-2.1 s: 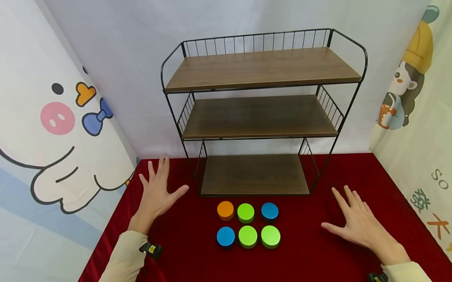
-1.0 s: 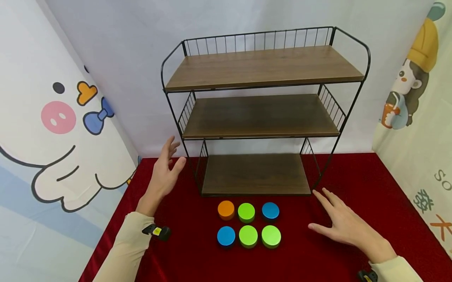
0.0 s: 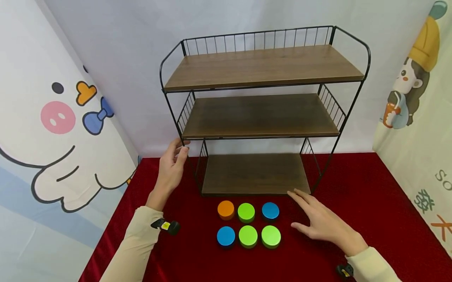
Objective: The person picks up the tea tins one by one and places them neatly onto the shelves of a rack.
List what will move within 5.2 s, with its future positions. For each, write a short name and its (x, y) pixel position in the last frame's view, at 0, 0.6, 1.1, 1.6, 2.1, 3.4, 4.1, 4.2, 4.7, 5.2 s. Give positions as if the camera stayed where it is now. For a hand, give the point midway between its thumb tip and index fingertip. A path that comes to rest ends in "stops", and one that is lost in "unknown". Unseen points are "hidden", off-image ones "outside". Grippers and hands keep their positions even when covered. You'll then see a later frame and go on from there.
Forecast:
blue round tea tin: (270, 211) (270, 211) (270, 211) (270, 211) (270, 211) (272, 205) (274, 198) (274, 196) (274, 191) (277, 183)
left hand: (187, 143) (189, 144) (189, 143) (189, 144) (189, 146) (191, 151) (192, 154) (192, 154) (192, 156) (193, 158)
right hand: (284, 204) (274, 207) (269, 208) (266, 208) (264, 207) (265, 201) (267, 195) (267, 193) (267, 188) (270, 183)

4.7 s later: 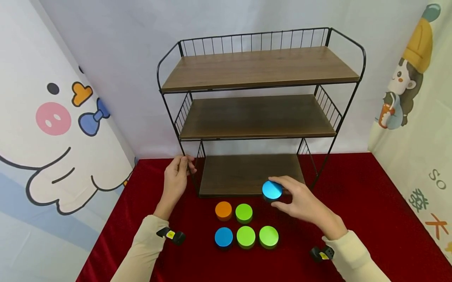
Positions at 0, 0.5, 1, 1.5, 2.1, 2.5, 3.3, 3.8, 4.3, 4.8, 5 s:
blue round tea tin: (272, 191) (275, 184) (276, 175) (277, 163) (288, 139) (294, 122) (309, 81) (316, 63) (322, 55) stops
right hand: (265, 189) (267, 183) (269, 175) (271, 164) (279, 141) (283, 125) (301, 87) (306, 69) (312, 62) stops

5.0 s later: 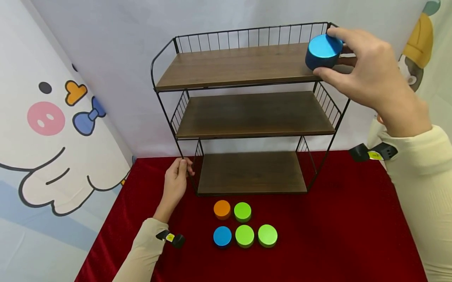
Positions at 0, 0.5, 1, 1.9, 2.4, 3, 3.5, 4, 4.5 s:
right hand: (315, 58) (314, 61) (315, 61) (333, 81) (285, 152) (270, 178) (268, 198) (263, 218) (262, 229)

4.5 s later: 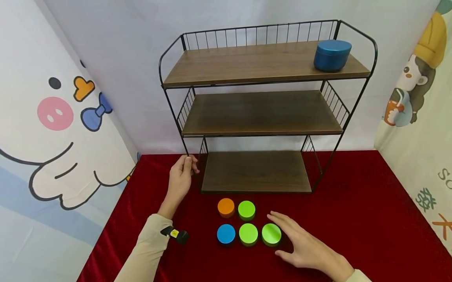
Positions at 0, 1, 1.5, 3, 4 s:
lime green round tea tin: (271, 235) (271, 235) (269, 234) (270, 233) (277, 208)
right hand: (266, 228) (264, 232) (261, 230) (263, 227) (269, 205)

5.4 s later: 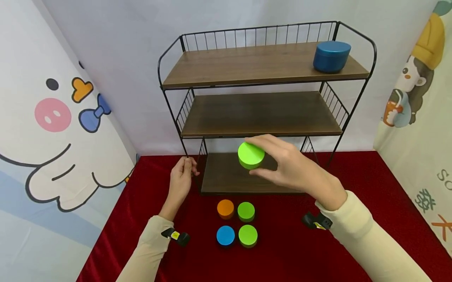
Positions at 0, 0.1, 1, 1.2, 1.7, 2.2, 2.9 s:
lime green round tea tin: (251, 155) (250, 151) (236, 114) (232, 104) (223, 83) (218, 67) (211, 62)
right hand: (244, 158) (243, 154) (231, 119) (226, 110) (217, 88) (213, 73) (207, 69)

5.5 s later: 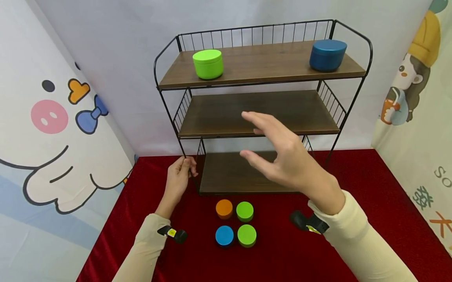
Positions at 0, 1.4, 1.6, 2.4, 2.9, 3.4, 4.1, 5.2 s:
right hand: (239, 136) (276, 188) (274, 190) (260, 198) (251, 202) (245, 207) (241, 208) (241, 208)

